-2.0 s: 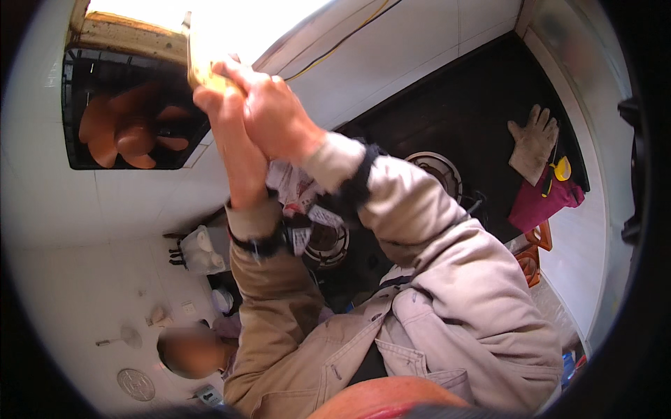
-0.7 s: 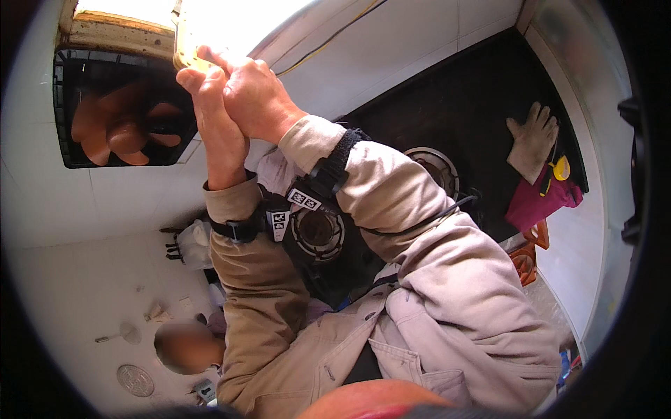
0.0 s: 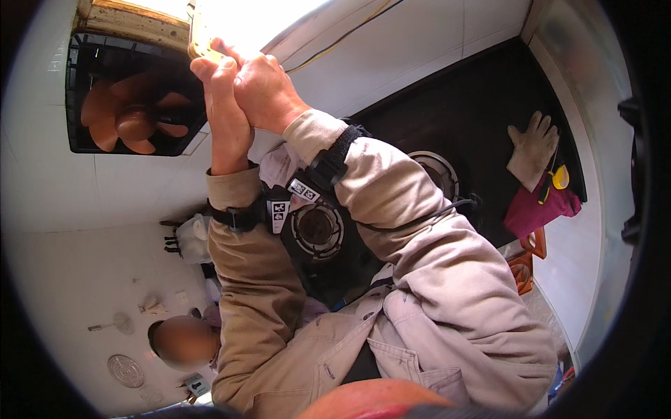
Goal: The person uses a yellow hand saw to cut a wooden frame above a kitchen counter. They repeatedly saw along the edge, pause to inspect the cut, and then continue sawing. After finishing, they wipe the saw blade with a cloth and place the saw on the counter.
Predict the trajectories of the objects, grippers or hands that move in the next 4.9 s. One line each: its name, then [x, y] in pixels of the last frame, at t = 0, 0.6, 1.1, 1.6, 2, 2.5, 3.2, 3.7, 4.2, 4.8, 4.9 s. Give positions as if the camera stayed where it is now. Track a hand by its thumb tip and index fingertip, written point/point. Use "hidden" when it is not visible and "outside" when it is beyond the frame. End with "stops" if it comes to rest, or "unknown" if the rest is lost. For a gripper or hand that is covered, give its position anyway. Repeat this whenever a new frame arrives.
yellow hand saw: [200, 40] [242, 71] [261, 41] [265, 46] [263, 47] [250, 58] [255, 55] [271, 34] [224, 70] [213, 62] [214, 62]
left hand: [224, 73]/[228, 52] [226, 103]/[253, 71] [302, 70]/[276, 57] [292, 60]/[285, 70] [292, 60]/[288, 71] [283, 67]/[275, 69] [262, 104]/[246, 84] [266, 45]/[245, 21] [220, 58]/[213, 28] [182, 75]/[229, 30] [185, 82]/[234, 38]
right hand: [214, 72]/[225, 49] [232, 88]/[244, 69] [252, 57]/[282, 56] [226, 27]/[200, 23] [227, 12]/[219, 3] [251, 46]/[238, 12] [245, 79]/[237, 36] [249, 59]/[253, 54] [201, 97]/[230, 49] [197, 95]/[228, 55] [197, 92]/[227, 52]

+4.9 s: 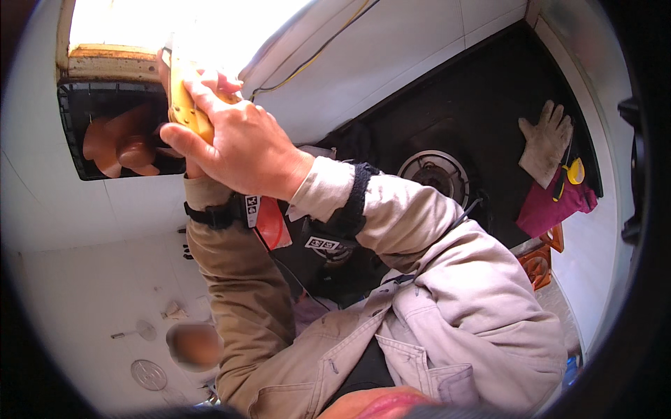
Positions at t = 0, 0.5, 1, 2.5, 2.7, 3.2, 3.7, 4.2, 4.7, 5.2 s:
yellow hand saw: [186, 96] [181, 97] [182, 95] [207, 84] [206, 87] [197, 91] [208, 109] [218, 90] [210, 103] [244, 149]
left hand: [160, 121]/[204, 66] [172, 96]/[207, 81] [172, 78]/[202, 82] [210, 65]/[223, 63] [205, 70]/[221, 50] [190, 82]/[216, 48] [185, 85]/[217, 49] [213, 73]/[230, 46] [262, 167]/[252, 144] [209, 163]/[222, 136]
right hand: [168, 133]/[201, 81] [176, 148]/[194, 91] [176, 143]/[195, 89] [195, 128]/[215, 77] [186, 130]/[210, 76] [181, 129]/[205, 71] [184, 148]/[212, 87] [197, 136]/[222, 81] [201, 135]/[226, 101] [194, 129]/[225, 128]

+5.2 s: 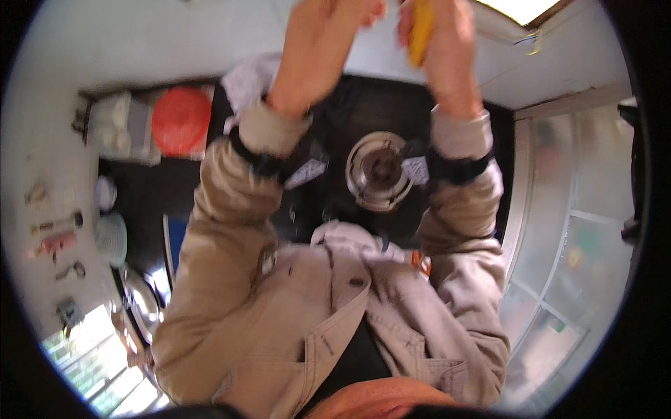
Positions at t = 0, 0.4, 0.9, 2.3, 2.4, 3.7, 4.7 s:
yellow hand saw: [421, 23] outside outside outside outside [504, 183] [483, 289]
left hand: outside [381, 17]/outside outside [430, 23]/outside [424, 44]/outside [369, 197]/[378, 190] [446, 192]/[444, 183]
right hand: outside outside outside outside [469, 7]/outside [485, 239]/[488, 221] [451, 334]/[456, 325]

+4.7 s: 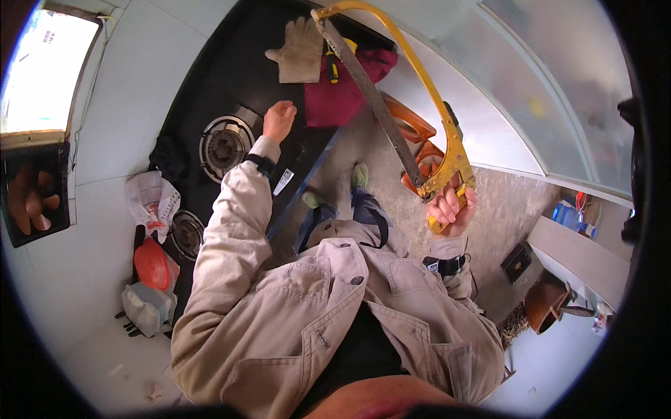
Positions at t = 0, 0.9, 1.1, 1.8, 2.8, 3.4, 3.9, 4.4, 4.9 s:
yellow hand saw: [425, 110] [379, 143] [362, 154] [470, 272] [491, 323] [503, 313] [512, 310] [524, 282] [517, 259]
left hand: [295, 107]/[291, 103] [300, 109]/[297, 105] [294, 111]/[293, 107] [419, 253]/[419, 250] [496, 319]/[488, 321] [503, 315]/[496, 315] [512, 312]/[505, 315] [523, 284]/[518, 286] [516, 259]/[512, 263]
right hand: [469, 189]/[454, 176] [440, 210]/[420, 188] [426, 221]/[404, 201] [433, 299]/[458, 287] [482, 350]/[484, 347] [481, 336]/[480, 333] [496, 332]/[495, 329] [519, 303]/[519, 298] [533, 274]/[530, 269]

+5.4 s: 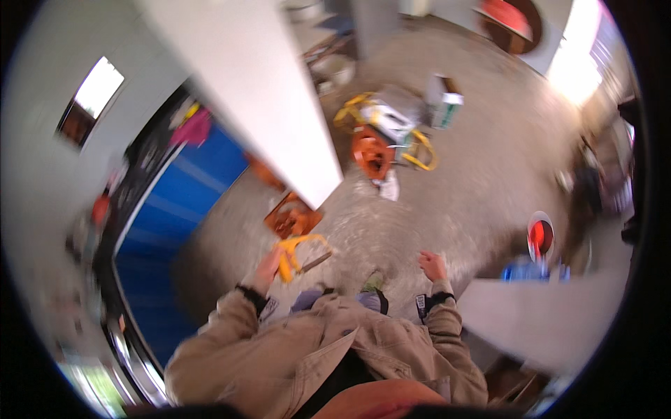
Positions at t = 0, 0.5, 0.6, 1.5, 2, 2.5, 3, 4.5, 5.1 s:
yellow hand saw: [296, 251] [278, 261] [268, 269] [177, 287] [166, 307] [157, 292] [145, 276] [117, 280] [127, 283]
white cloth with red print: [116, 173] [116, 173] [116, 173] [116, 173] [116, 173] [116, 173] [123, 174] [126, 275] [146, 283]
left hand: [279, 247]/[289, 253] [266, 259]/[279, 263] [256, 269]/[270, 272] [172, 295]/[182, 294] [164, 318]/[171, 316] [148, 304]/[154, 302] [135, 285]/[141, 284] [118, 278]/[120, 278] [127, 278]/[130, 278]
right hand: [420, 257]/[421, 253] [401, 226]/[400, 223] [392, 224]/[391, 220] [270, 233]/[275, 230] [157, 186]/[159, 181] [127, 167]/[127, 152] [130, 164]/[133, 152] [138, 267]/[136, 268] [139, 289]/[142, 291]

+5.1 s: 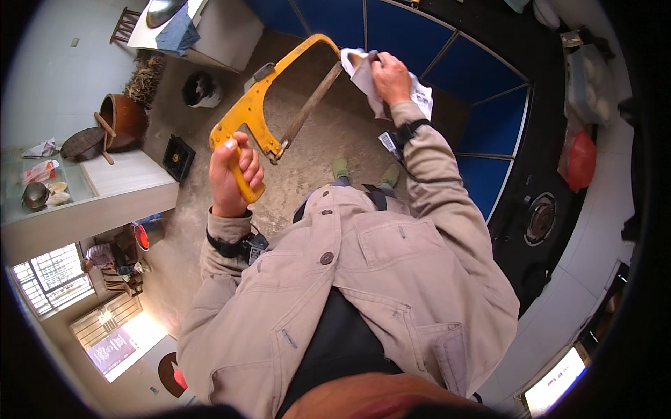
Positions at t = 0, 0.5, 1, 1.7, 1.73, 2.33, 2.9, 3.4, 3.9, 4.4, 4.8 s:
yellow hand saw: [262, 105] [263, 105] [262, 111] [264, 108] [265, 108] [265, 110] [277, 98] [288, 85] [282, 78] [271, 88] [266, 96]
white cloth with red print: [380, 82] [358, 78] [358, 76] [338, 81] [338, 77] [327, 74] [291, 93] [300, 68] [317, 75] [346, 69] [322, 75]
left hand: [229, 139]/[246, 135] [241, 152]/[251, 155] [255, 162]/[256, 158] [252, 171]/[253, 164] [252, 171]/[253, 165] [252, 179]/[255, 172] [281, 164]/[280, 155] [289, 153]/[288, 143] [257, 136]/[262, 128] [245, 140]/[250, 132] [245, 153]/[248, 146]
right hand: [377, 58]/[378, 59] [367, 54]/[367, 55] [351, 70]/[352, 66] [343, 76]/[343, 73] [342, 80]/[343, 77] [345, 66]/[339, 62] [320, 102]/[313, 94] [327, 97]/[325, 85] [327, 102]/[326, 90] [367, 70]/[366, 63] [344, 69]/[346, 62]

